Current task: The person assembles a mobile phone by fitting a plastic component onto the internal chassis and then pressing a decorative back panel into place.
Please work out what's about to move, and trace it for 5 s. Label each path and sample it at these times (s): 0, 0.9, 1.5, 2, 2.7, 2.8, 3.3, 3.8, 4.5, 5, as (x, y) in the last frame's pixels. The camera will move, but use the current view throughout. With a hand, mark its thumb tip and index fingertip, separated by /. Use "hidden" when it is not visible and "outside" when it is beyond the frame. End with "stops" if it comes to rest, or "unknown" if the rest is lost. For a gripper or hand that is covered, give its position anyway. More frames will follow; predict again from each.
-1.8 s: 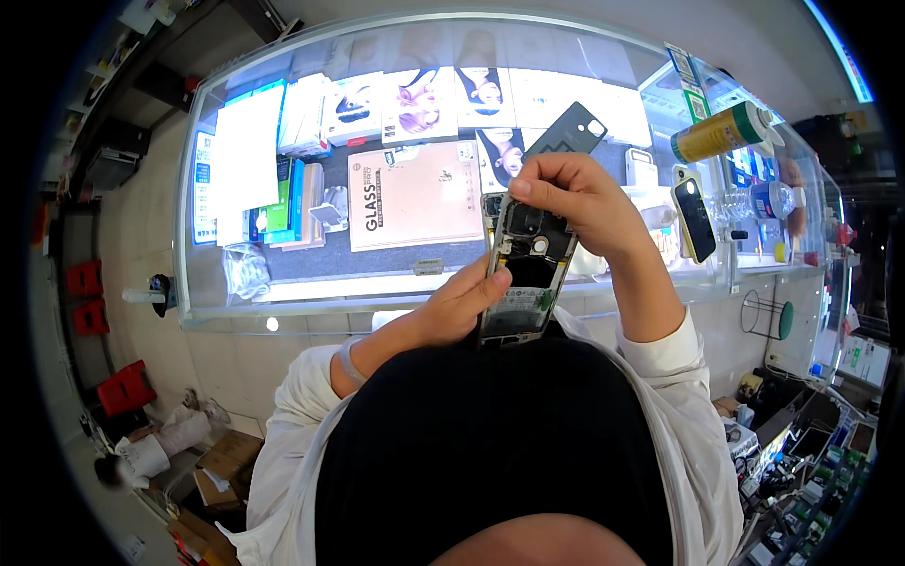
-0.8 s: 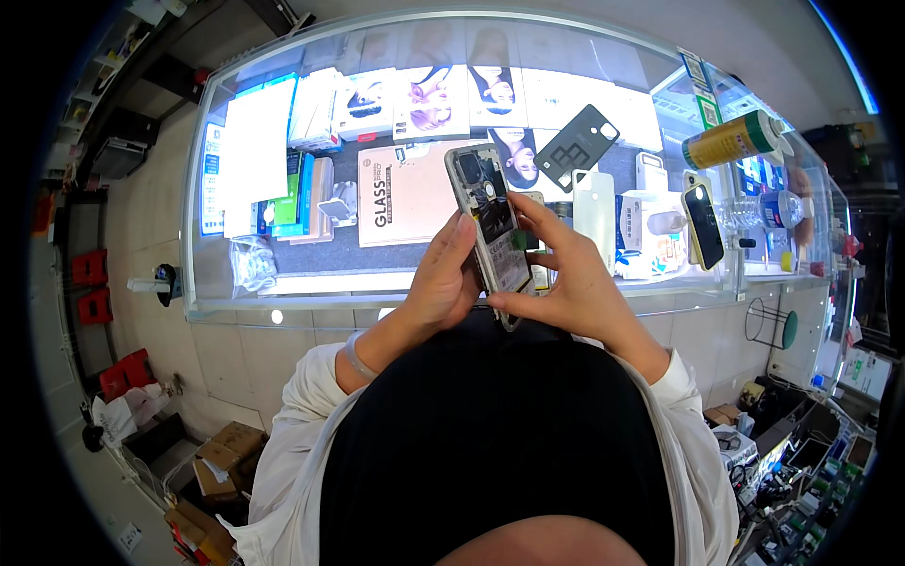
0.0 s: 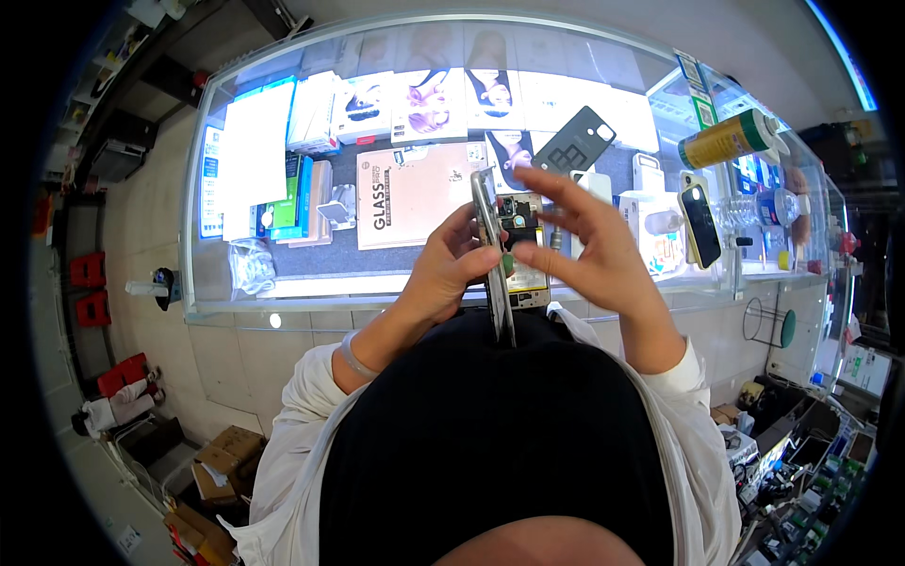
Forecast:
phone chassis with exposed battery: (493, 256) (495, 252) (474, 223) (477, 232) (478, 233) (480, 235) (472, 226) (480, 221) (492, 244) (496, 244)
silver plastic phone midframe: (498, 252) (528, 244) (553, 229) (557, 248) (555, 254) (555, 254) (563, 220) (537, 193) (489, 225) (493, 229)
left hand: (496, 252)/(495, 205) (488, 244)/(511, 217) (423, 197)/(499, 187) (409, 202)/(513, 204) (416, 208)/(511, 205) (422, 212)/(515, 211) (482, 226)/(498, 199) (509, 244)/(477, 191) (461, 221)/(480, 198) (470, 229)/(487, 198)
right hand: (522, 255)/(522, 175) (530, 190)/(515, 158) (555, 199)/(562, 144) (524, 199)/(518, 175) (524, 211)/(516, 187) (522, 209)/(514, 186) (577, 152)/(557, 126) (491, 172)/(508, 136) (460, 212)/(485, 139) (498, 190)/(497, 144)

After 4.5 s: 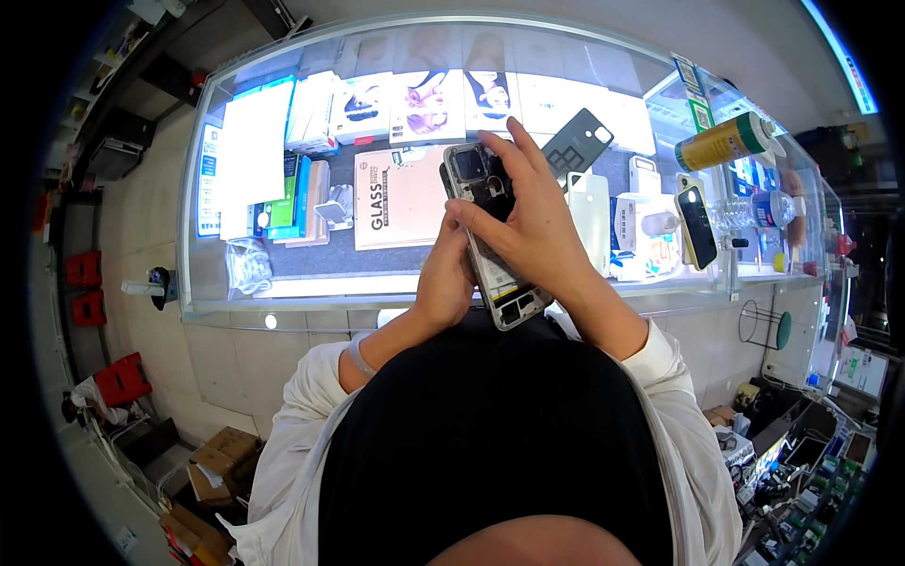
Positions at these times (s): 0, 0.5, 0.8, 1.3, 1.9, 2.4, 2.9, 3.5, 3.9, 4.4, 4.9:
phone chassis with exposed battery: (492, 243) (497, 242) (511, 250) (529, 267) (538, 275) (534, 277) (527, 273) (510, 258) (503, 253) (509, 257) (502, 247)
silver plastic phone midframe: (489, 224) (494, 228) (511, 241) (530, 261) (539, 268) (535, 270) (527, 267) (509, 248) (502, 243) (508, 250) (501, 235)
left hand: (462, 220)/(479, 197) (471, 228)/(488, 197) (474, 246)/(503, 215) (498, 267)/(526, 253) (506, 283)/(528, 280) (498, 285)/(523, 279) (489, 276)/(519, 272) (469, 249)/(499, 239) (460, 244)/(492, 232) (465, 253)/(497, 245) (456, 231)/(489, 219)
right hand: (461, 211)/(487, 138) (499, 189)/(499, 144) (555, 158)/(535, 160) (545, 180)/(523, 170) (522, 190)/(520, 205) (503, 191)/(511, 209) (564, 189)/(558, 209) (553, 198)/(539, 216) (548, 213)/(538, 230) (552, 175)/(534, 199) (542, 198)/(538, 226)

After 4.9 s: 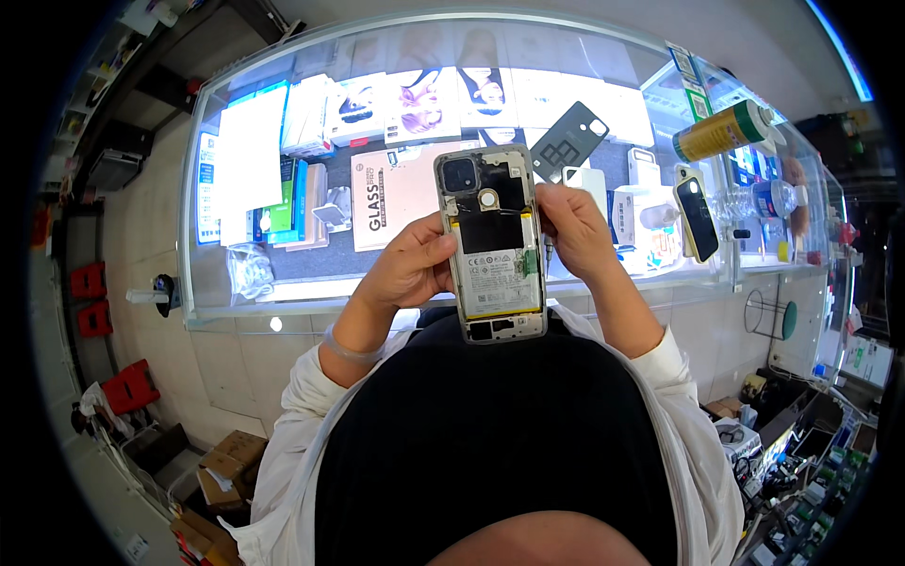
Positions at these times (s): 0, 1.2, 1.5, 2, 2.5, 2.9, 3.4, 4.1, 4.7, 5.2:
phone chassis with exposed battery: (493, 245) (466, 210) (481, 190) (483, 190) (490, 193) (486, 202) (485, 202) (472, 219) (495, 244) (672, 336)
silver plastic phone midframe: (492, 233) (462, 197) (479, 177) (481, 178) (489, 181) (483, 188) (483, 189) (469, 206) (495, 232) (675, 329)
left hand: (446, 231)/(480, 217) (414, 191)/(446, 172) (476, 278)/(485, 295) (477, 285)/(476, 312) (473, 282)/(480, 310) (469, 270)/(491, 283) (468, 274)/(483, 314) (426, 246)/(480, 247) (436, 220)/(500, 238) (681, 299)/(687, 318)
right hand: (532, 194)/(529, 222) (518, 252)/(519, 283) (526, 245)/(533, 273) (531, 255)/(524, 272) (522, 276)/(513, 279) (523, 289)/(511, 280) (519, 294)/(502, 293) (512, 314)/(496, 311) (509, 347)/(487, 325) (643, 405)/(633, 389)

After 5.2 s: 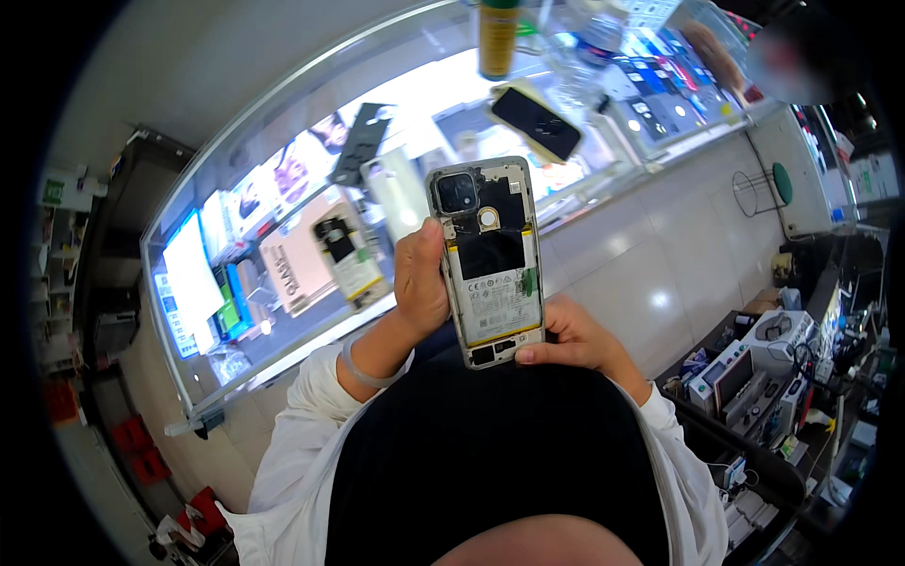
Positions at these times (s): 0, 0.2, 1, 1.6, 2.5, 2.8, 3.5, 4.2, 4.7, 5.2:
phone chassis with exposed battery: (489, 262) (653, 272) (808, 263) (840, 270) (856, 261) (857, 268) (869, 287) stops
silver plastic phone midframe: (488, 252) (653, 264) (809, 261) (840, 269) (856, 261) (858, 269) (869, 289) stops
left hand: (426, 218)/(489, 231) (629, 221)/(655, 246) (817, 225)/(818, 254) (852, 266)/(848, 260) (865, 259)/(862, 260) (865, 265)/(864, 270) (869, 285)/(867, 295) stops
right hand: (517, 357)/(501, 342) (653, 357)/(635, 345) (797, 291)/(789, 285) (830, 290)/(825, 286) (849, 259)/(846, 260) (850, 265)/(848, 265) (869, 288)/(872, 299) (871, 283)/(873, 289) stops

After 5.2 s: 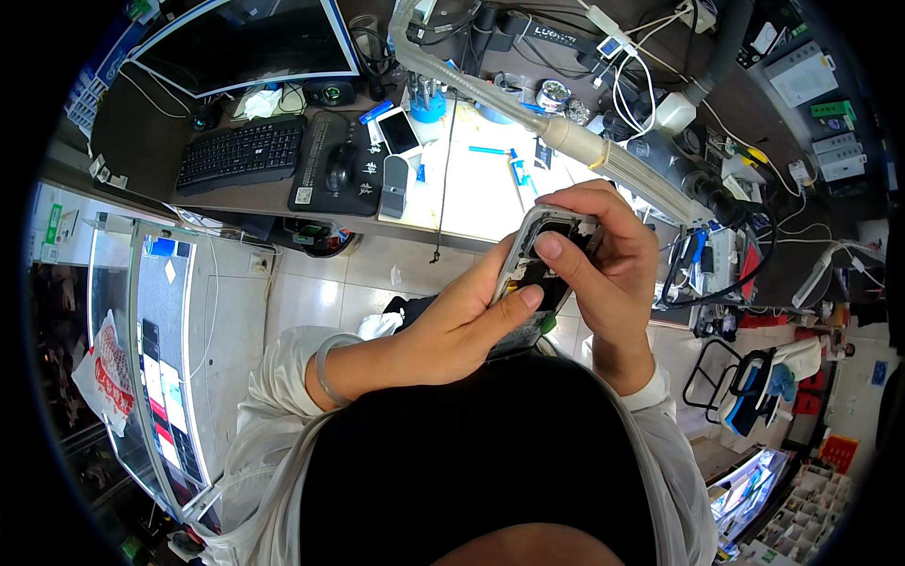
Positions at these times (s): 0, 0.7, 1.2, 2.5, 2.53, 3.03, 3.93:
phone chassis with exposed battery: (537, 280) (508, 284) (368, 270) (434, 199) (426, 197) (403, 206) (451, 231)
silver plastic phone midframe: (543, 269) (510, 277) (361, 261) (431, 188) (422, 186) (397, 197) (446, 219)
black charging cable: (443, 207) (443, 207) (445, 206) (534, 300) (540, 294) (705, 309) (588, 273)
left hand: (539, 295)/(549, 229) (480, 230)/(516, 231) (317, 237)/(361, 226) (390, 147)/(438, 149) (384, 148)/(431, 149) (354, 175)/(393, 165) (385, 165)/(455, 153)
right hand: (541, 244)/(546, 205) (519, 221)/(507, 210) (439, 217)/(444, 210) (559, 336)/(559, 336) (567, 336)/(566, 336) (723, 328)/(721, 312) (578, 282)/(573, 272)

